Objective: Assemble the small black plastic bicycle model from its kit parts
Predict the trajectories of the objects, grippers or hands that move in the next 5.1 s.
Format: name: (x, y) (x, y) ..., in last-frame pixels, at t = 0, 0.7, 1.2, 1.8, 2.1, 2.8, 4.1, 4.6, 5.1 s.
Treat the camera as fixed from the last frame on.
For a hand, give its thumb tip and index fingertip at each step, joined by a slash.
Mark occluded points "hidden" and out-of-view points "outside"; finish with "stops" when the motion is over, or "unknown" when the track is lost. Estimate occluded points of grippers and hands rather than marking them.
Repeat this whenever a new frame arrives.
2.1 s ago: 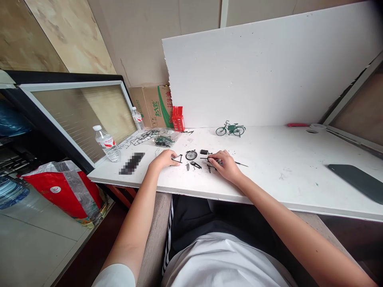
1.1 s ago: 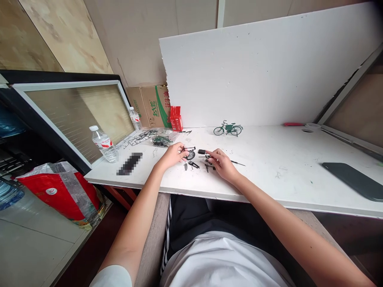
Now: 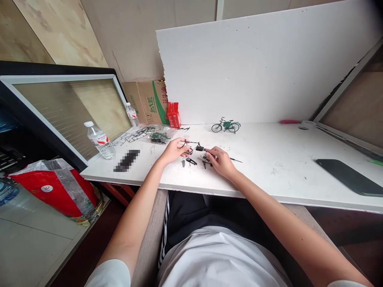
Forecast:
black model bicycle frame: (191, 143) (190, 144) (191, 144) (191, 145) (192, 145) (192, 146) (198, 154) (198, 148) (192, 147)
left hand: (193, 145)/(189, 143) (192, 146)/(188, 144) (193, 146)/(189, 144) (194, 146)/(189, 144) (194, 146)/(190, 144) (194, 148)/(191, 145) (205, 154)/(203, 158) (207, 153)/(207, 152) (206, 153)/(202, 151)

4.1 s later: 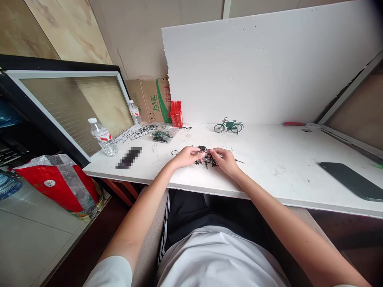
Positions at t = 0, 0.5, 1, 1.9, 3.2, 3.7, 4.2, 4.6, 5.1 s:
black model bicycle frame: (200, 153) (200, 147) (195, 146) (195, 145) (197, 147) (200, 149) (200, 149) (201, 149) (200, 145)
left hand: (207, 153)/(206, 158) (210, 153)/(209, 152) (208, 153)/(204, 151) (207, 154)/(203, 150) (209, 155)/(205, 152) stops
right hand: (210, 149)/(208, 155) (214, 147)/(211, 153) (211, 153)/(208, 156) (212, 158)/(208, 157) (214, 151)/(212, 153) stops

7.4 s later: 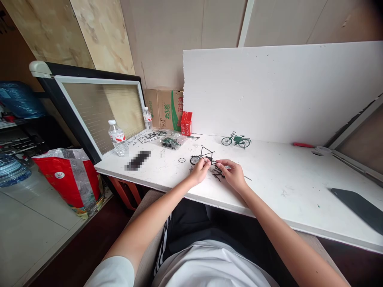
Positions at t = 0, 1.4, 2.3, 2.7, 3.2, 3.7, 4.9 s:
right hand: (218, 163)/(216, 163) (215, 167)/(214, 167) (215, 167)/(214, 171) (216, 166)/(215, 165) stops

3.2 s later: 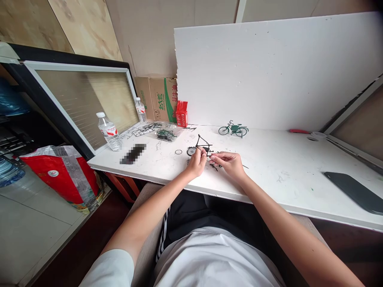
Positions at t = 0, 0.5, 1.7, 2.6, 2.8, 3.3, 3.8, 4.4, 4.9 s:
black model bicycle frame: (203, 144) (206, 146) (207, 148) (211, 151) (210, 152) (210, 155) (210, 154) (192, 138) (180, 135)
left hand: (206, 153)/(204, 155) (207, 154)/(206, 155) (207, 155)/(207, 155) (213, 156)/(213, 152) (213, 156)/(213, 153) (211, 157)/(214, 154) (212, 156)/(213, 155) (199, 144)/(197, 144) (187, 137)/(185, 139)
right hand: (212, 157)/(211, 157) (211, 158)/(210, 158) (212, 158)/(211, 157) (216, 154)/(215, 155) (216, 154)/(215, 153) (217, 156)/(214, 152) (215, 155)/(214, 152) (216, 160)/(210, 158) (204, 173)/(199, 164)

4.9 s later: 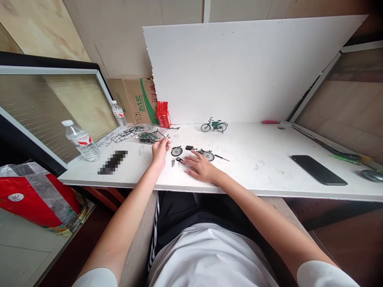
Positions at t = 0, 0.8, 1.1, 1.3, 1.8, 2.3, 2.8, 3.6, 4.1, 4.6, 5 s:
black model bicycle frame: (159, 136) (165, 138) (166, 137) (166, 138) (168, 137) (166, 137) (153, 142) (153, 152) stops
black model chain guard: (180, 160) (188, 161) (194, 158) (193, 161) (193, 161) (193, 161) (193, 161) (193, 161) (193, 161) (188, 161) (189, 162)
left hand: (168, 137)/(167, 140) (175, 141)/(173, 144) (175, 142)/(174, 145) (175, 142)/(174, 145) (176, 142)/(175, 146) (175, 143)/(174, 146) (159, 147)/(153, 151) (174, 149)/(175, 144) (189, 161)/(195, 161) (191, 159)/(191, 161) (185, 158)/(187, 159)
right hand: (188, 171)/(183, 163) (194, 160)/(189, 157) (200, 152)/(197, 148) (208, 155)/(198, 147) (200, 157)/(196, 154) (203, 154)/(198, 153) (208, 155)/(201, 149) (204, 151)/(202, 149) (204, 150)/(201, 149) stops

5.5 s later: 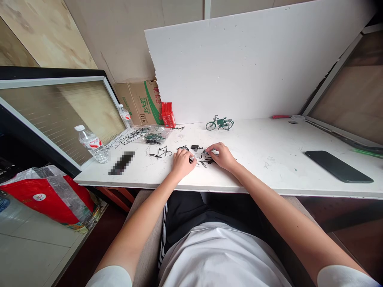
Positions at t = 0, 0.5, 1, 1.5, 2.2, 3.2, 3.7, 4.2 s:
left hand: (194, 158)/(193, 159) (198, 160)/(194, 161) (194, 157)/(193, 162) (192, 152)/(193, 155) (197, 149)/(198, 152) (197, 148)/(198, 152) stops

